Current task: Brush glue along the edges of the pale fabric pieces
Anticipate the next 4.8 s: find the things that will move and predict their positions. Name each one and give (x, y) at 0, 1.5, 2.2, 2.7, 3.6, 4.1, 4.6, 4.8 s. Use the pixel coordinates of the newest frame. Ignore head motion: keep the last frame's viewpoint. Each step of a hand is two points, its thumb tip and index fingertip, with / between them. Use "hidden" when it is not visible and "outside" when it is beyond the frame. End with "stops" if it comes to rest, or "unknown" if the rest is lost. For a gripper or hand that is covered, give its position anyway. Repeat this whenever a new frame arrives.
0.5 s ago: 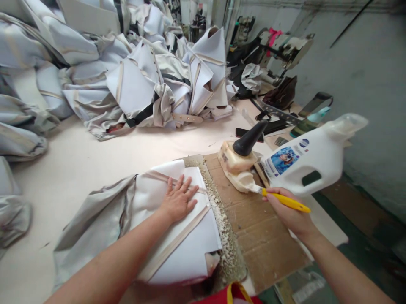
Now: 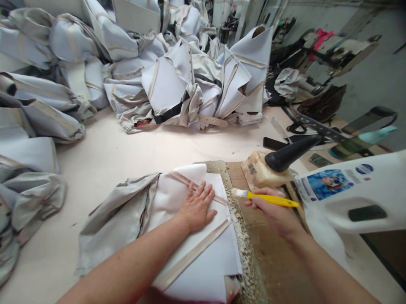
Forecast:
yellow-handled glue brush: (265, 198) (233, 172) (244, 193) (250, 204) (256, 231) (259, 225) (281, 292) (268, 265)
left hand: (217, 211)/(215, 192) (214, 209)/(216, 201) (217, 272)/(220, 251) (219, 274)/(222, 253) (230, 300)/(227, 259) (230, 299)/(227, 260) outside/(229, 265) outside/(229, 266)
right hand: (254, 195)/(256, 194) (225, 171)/(228, 177) (234, 194)/(237, 204) (239, 197)/(242, 206) (242, 219)/(245, 231) (246, 218)/(247, 228) (259, 269)/(263, 290) (254, 258)/(255, 269)

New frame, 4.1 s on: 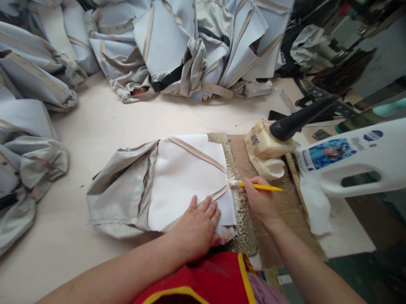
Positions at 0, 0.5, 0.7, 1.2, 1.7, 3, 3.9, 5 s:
yellow-handled glue brush: (255, 186) (267, 235) (259, 216) (255, 193) (259, 190) (315, 148) (232, 133) (237, 149)
white fabric piece with grey lining: (166, 187) (164, 187) (165, 187) (165, 187) (171, 187) (159, 43) (166, 178) (167, 180)
left hand: (224, 240)/(223, 214) (225, 244)/(224, 218) (225, 253)/(224, 218) (224, 250)/(224, 220) (209, 170)/(209, 161) outside (217, 165)/(216, 154) (213, 164)/(214, 153)
right hand: (243, 180)/(243, 190) (250, 220)/(252, 235) (248, 211)/(247, 220) (243, 186)/(243, 196) (247, 185)/(247, 194) (300, 135)/(301, 145) (224, 131)/(225, 137) (227, 146)/(230, 153)

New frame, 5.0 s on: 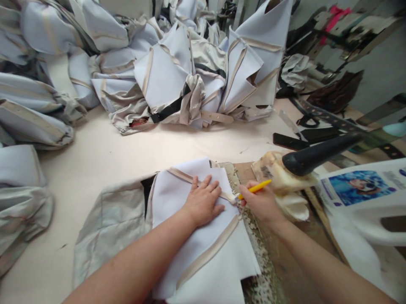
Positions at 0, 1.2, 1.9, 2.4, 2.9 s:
yellow-handled glue brush: (252, 190) (256, 211) (266, 222) (268, 238) (280, 234)
left hand: (225, 208)/(223, 191) (239, 261)/(234, 234) (234, 258)/(233, 235) stops
right hand: (238, 185)/(244, 195) (243, 202)/(248, 214) (254, 219)/(254, 225) (253, 230)/(254, 237) (264, 228)/(264, 239)

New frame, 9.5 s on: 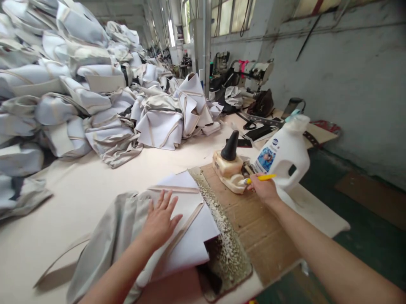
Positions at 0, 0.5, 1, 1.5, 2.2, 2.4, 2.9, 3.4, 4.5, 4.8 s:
yellow-handled glue brush: hidden (258, 177) (262, 193) (268, 185) (270, 188) (249, 179) (200, 179) (196, 173) (215, 196) (215, 199)
white fabric piece with grey lining and strap: (143, 236) (148, 235) (149, 229) (161, 232) (153, 239) (151, 245) (149, 245) (147, 244) stops
left hand: (179, 215)/(178, 200) (190, 209)/(189, 195) (189, 200)/(187, 189) (178, 186)/(172, 185) (191, 199)/(191, 190) (192, 201)/(191, 191) (190, 201)/(189, 193) (187, 199)/(189, 194) (186, 204)/(190, 196) (199, 249)/(200, 237)

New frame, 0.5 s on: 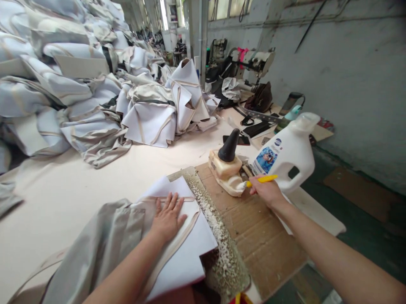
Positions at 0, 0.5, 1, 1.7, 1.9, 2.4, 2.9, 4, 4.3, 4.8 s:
yellow-handled glue brush: (259, 181) (263, 200) (270, 191) (272, 194) (251, 186) (196, 183) (191, 176) (212, 204) (212, 208) (213, 214)
white fabric piece with grey lining and strap: (136, 249) (136, 244) (150, 246) (141, 255) (139, 259) (138, 260) (135, 259) (133, 259) stops
left hand: (185, 215)/(184, 200) (184, 207)/(181, 193) (171, 191)/(164, 189) (185, 206)/(186, 194) (186, 207)/(186, 195) (185, 207)/(183, 197) (181, 205)/(183, 199) (179, 212)/(184, 201) (194, 267)/(195, 250) (195, 269)/(197, 248)
right hand: (252, 178)/(251, 183) (252, 202)/(252, 201) (257, 185)/(258, 189) (260, 189)/(261, 191) (238, 184)/(240, 187) (190, 183)/(192, 187) (186, 175)/(187, 180) (202, 202)/(208, 210) (203, 206)/(209, 215) (205, 213)/(211, 222)

